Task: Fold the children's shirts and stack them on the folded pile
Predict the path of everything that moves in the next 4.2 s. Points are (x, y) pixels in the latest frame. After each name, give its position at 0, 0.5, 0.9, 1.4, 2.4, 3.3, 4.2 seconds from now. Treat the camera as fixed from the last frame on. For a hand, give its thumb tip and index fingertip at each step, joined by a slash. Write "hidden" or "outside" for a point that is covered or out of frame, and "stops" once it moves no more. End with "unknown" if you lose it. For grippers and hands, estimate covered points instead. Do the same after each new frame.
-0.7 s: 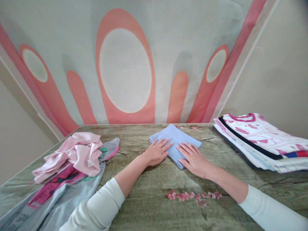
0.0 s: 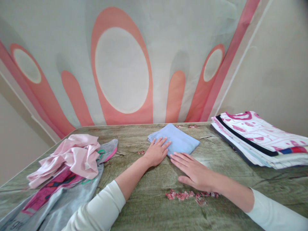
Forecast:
light blue children's shirt: (174, 141) (174, 142) (173, 144) (172, 154) (171, 154) (173, 155) (172, 152)
left hand: (168, 150)/(172, 143) (161, 144)/(163, 138) (159, 140)/(158, 134) (179, 162)/(179, 149) (193, 179)/(188, 160) (175, 156)/(171, 145) (166, 152)/(167, 143)
right hand: (180, 179)/(171, 160) (188, 155)/(182, 144) (187, 161)/(184, 148) (181, 161)/(176, 148) (169, 145)/(165, 137) (161, 134)/(159, 129) (172, 163)/(167, 148)

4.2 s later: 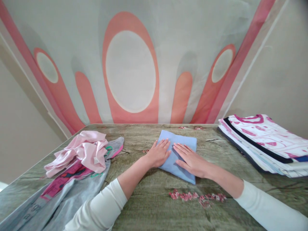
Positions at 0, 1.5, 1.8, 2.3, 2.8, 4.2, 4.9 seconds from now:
light blue children's shirt: (177, 153) (177, 143) (177, 143) (177, 146) (176, 148) (175, 144) (175, 143)
right hand: (177, 163)/(172, 148) (190, 171)/(184, 153) (190, 166)/(186, 150) (186, 178)/(183, 160) (193, 161)/(191, 147) (206, 148)/(202, 141) (205, 148)/(202, 140)

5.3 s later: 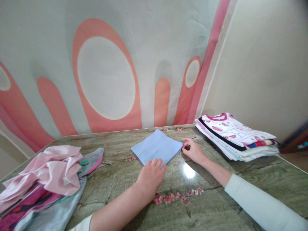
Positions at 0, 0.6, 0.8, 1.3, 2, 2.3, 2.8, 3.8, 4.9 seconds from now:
light blue children's shirt: (157, 148) (157, 148) (158, 148) (155, 150) (159, 154) (161, 153) (160, 154) (154, 151) (168, 159)
left hand: (159, 174)/(164, 168) (159, 174)/(163, 167) (163, 165)/(164, 153) (169, 170)/(165, 157) (157, 159)/(152, 147) (152, 156)/(149, 147) (161, 172)/(161, 157) (165, 175)/(170, 166) (141, 134)/(146, 135)
right hand: (184, 149)/(182, 141) (186, 148)/(182, 141) (175, 157)/(172, 144) (167, 152)/(167, 142) (155, 139)/(155, 133) (170, 137)/(171, 133) (179, 149)/(181, 150) (176, 145)/(167, 145) (198, 131)/(187, 125)

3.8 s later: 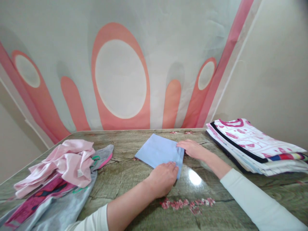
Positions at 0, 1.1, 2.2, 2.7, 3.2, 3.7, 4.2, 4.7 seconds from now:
light blue children's shirt: (162, 153) (181, 163) (174, 169) stops
left hand: (174, 178)/(179, 170) (155, 134)/(159, 136) (156, 153)/(151, 146) (155, 154)/(153, 147) (156, 150)/(155, 150) (157, 146)/(155, 145) (160, 146)/(159, 142) (160, 158)/(169, 151)
right hand: (186, 149)/(176, 148) (215, 136)/(202, 129) (184, 149)/(184, 142) (183, 148)/(182, 143) (182, 150)/(180, 144) (183, 147)/(180, 142) (184, 147)/(182, 141) (183, 151)/(179, 148)

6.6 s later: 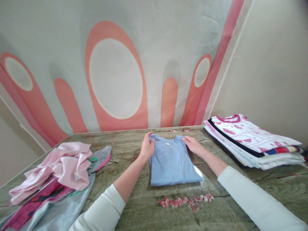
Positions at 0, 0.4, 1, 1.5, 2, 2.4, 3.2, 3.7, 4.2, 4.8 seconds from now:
light blue children's shirt: (171, 161) (172, 162) (171, 162) (165, 155) (167, 157) (169, 158) (169, 158) (168, 157) (164, 150) (165, 150)
left hand: (153, 141)/(152, 134) (171, 152)/(171, 142) (192, 188)/(191, 164) (177, 167)/(176, 153) (184, 168)/(178, 153) (169, 158)/(160, 147) (155, 149)/(153, 141) (184, 177)/(184, 160) (177, 173)/(180, 156) unknown
right hand: (182, 138)/(184, 144) (181, 141)/(179, 137) (181, 143)/(178, 136) (176, 149)/(176, 139) (166, 148)/(161, 142) (156, 147)/(150, 141) (171, 187)/(162, 167) (193, 154)/(190, 150) (194, 160)/(188, 161) (189, 167)/(183, 160)

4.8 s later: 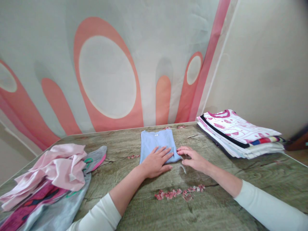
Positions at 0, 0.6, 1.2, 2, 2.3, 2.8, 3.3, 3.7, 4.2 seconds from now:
right hand: (182, 162)/(177, 156) (178, 158)/(181, 160) (179, 156)/(183, 160) (175, 160)/(172, 147) (166, 154)/(165, 142) (174, 145)/(173, 137) (165, 142)/(167, 135) (158, 149)/(155, 143) (148, 163)/(148, 165)

